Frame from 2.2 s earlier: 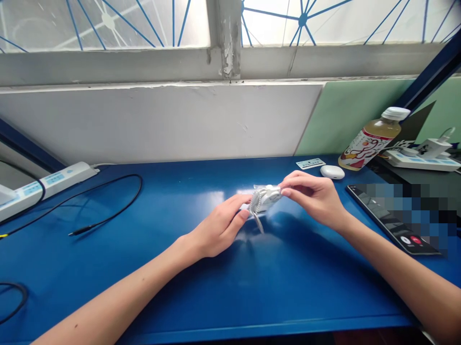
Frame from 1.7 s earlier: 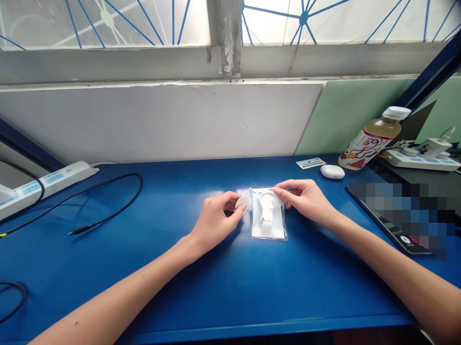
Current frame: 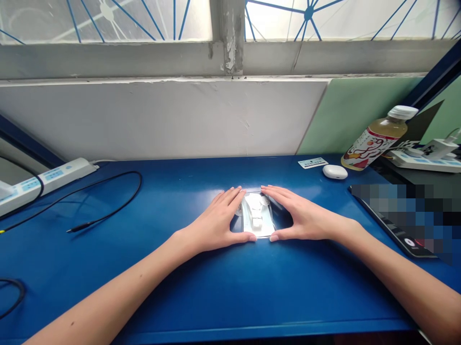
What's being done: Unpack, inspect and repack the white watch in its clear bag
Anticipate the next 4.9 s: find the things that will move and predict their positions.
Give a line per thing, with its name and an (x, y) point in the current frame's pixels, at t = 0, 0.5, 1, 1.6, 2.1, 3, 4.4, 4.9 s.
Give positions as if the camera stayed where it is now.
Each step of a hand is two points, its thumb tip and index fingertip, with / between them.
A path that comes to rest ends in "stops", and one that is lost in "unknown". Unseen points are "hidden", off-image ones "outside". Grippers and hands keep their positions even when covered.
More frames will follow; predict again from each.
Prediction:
clear plastic bag with white label and round tag: (257, 217) (256, 212) (257, 213) (258, 214) (257, 207) (259, 216) (257, 218) (255, 218)
left hand: (257, 241)/(248, 192) (253, 238)/(249, 200) (248, 233)/(245, 198) (251, 234)/(246, 200) (246, 214)/(248, 201) (252, 230)/(256, 203) (251, 241)/(249, 202) (246, 239)/(245, 207)
right hand: (273, 239)/(260, 191) (276, 215)/(267, 193) (278, 228)/(267, 198) (278, 226)/(264, 200) (278, 212)/(263, 207) (274, 208)/(268, 199) (273, 233)/(264, 207) (276, 227)/(266, 206)

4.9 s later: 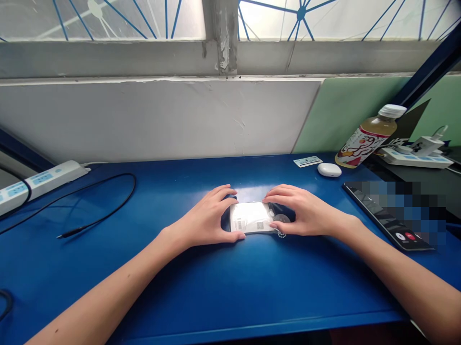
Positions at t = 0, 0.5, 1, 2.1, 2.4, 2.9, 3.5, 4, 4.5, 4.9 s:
clear plastic bag with white label and round tag: (252, 218) (252, 215) (253, 216) (256, 218) (256, 218) (250, 217) (252, 215) (252, 206) (251, 211) (252, 214)
left hand: (243, 239)/(242, 206) (247, 238)/(241, 206) (249, 233)/(251, 205) (249, 234)/(251, 203) (249, 234)/(251, 204) (241, 232)/(244, 204) (254, 231)/(253, 205) (248, 220)/(247, 198) (251, 226)/(249, 205) (252, 228)/(251, 204)
right hand: (272, 225)/(262, 205) (270, 219)/(265, 201) (266, 222)/(263, 204) (277, 214)/(261, 212) (279, 214)/(262, 214) (278, 216)/(267, 215) (270, 222)/(264, 216) (287, 208)/(282, 204) (286, 213)/(278, 205) (273, 221)/(267, 209)

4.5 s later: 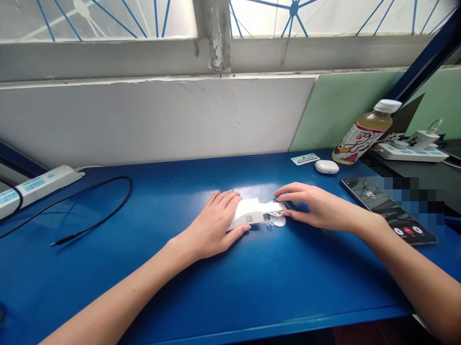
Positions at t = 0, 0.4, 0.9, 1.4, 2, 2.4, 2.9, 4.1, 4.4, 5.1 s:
white wristwatch: (274, 207) (275, 209) (282, 190) (282, 178) (248, 164) (235, 177) (243, 180) (248, 173) (244, 184) (246, 186)
left hand: (249, 226)/(246, 205) (250, 228)/(249, 204) (246, 224)/(245, 203) (247, 215)/(240, 180) (243, 204)/(251, 213) (250, 197)/(260, 206) (258, 205)/(266, 217) (253, 203)/(253, 201) (246, 199)/(257, 206) (260, 218)/(277, 224)
right hand: (285, 212)/(276, 204) (272, 221)/(265, 208) (291, 191)/(281, 185) (292, 183)/(284, 178) (230, 150)/(245, 168) (234, 156)/(213, 163) (244, 160)/(222, 168) (256, 152)/(240, 161) (243, 152)/(238, 168) (242, 146)/(227, 159)

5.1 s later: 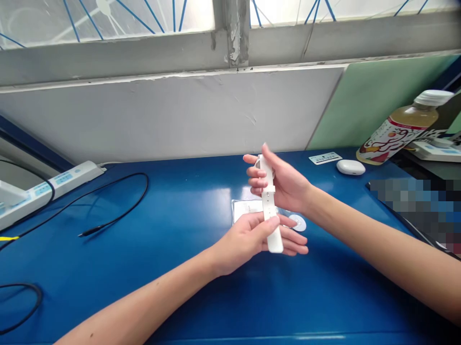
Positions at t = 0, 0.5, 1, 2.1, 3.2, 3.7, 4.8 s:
clear plastic bag with white label and round tag: (254, 210) (254, 210) (254, 210) (272, 222) (267, 212) stops
white wristwatch: (267, 186) (253, 173) (258, 184) (277, 207) (287, 205) (281, 208) hidden
left hand: (286, 222)/(301, 228) (270, 196)/(260, 176) (277, 203)/(283, 218) (261, 215)/(273, 200) (269, 225)/(266, 205) stops
right hand: (262, 143)/(246, 157) (251, 144)/(246, 157) (250, 149)/(230, 169) (284, 210)/(276, 201) (288, 207)/(291, 203) (293, 209)/(280, 203) (294, 207)/(281, 202)

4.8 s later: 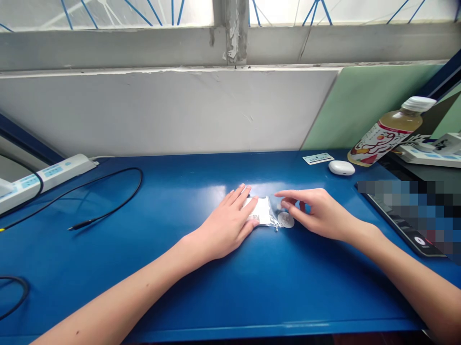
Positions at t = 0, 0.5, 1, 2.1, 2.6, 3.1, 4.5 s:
clear plastic bag with white label and round tag: (260, 212) (260, 212) (259, 212) (266, 209) (273, 200) (272, 211) (268, 214)
white wristwatch: hidden hidden hidden hidden (276, 197) (272, 204) (267, 208)
left hand: (258, 222)/(258, 200) (259, 223)/(259, 200) (258, 222)/(260, 201) (264, 221)/(268, 203) (259, 212)/(264, 207) (246, 202)/(251, 204) (263, 239)/(257, 194)
right hand: (286, 205)/(274, 200) (275, 222)/(266, 210) (276, 227)/(263, 216) (281, 206)/(267, 196) (294, 189)/(290, 193) (282, 191)/(278, 190) (282, 237)/(270, 187)

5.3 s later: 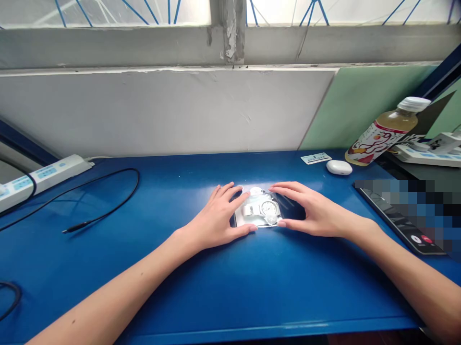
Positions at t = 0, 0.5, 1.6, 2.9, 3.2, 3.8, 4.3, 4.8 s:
left hand: (255, 230)/(252, 195) (256, 227)/(248, 195) (249, 217)/(250, 197) (259, 227)/(254, 202) (259, 229)/(254, 202) (259, 230)/(254, 200) (252, 226)/(249, 197) (257, 226)/(251, 198)
right hand: (281, 224)/(268, 192) (282, 230)/(269, 194) (279, 221)/(272, 199) (283, 208)/(265, 203) (284, 208)/(266, 203) (284, 206)/(266, 204) (283, 209)/(272, 205) (281, 213)/(270, 202)

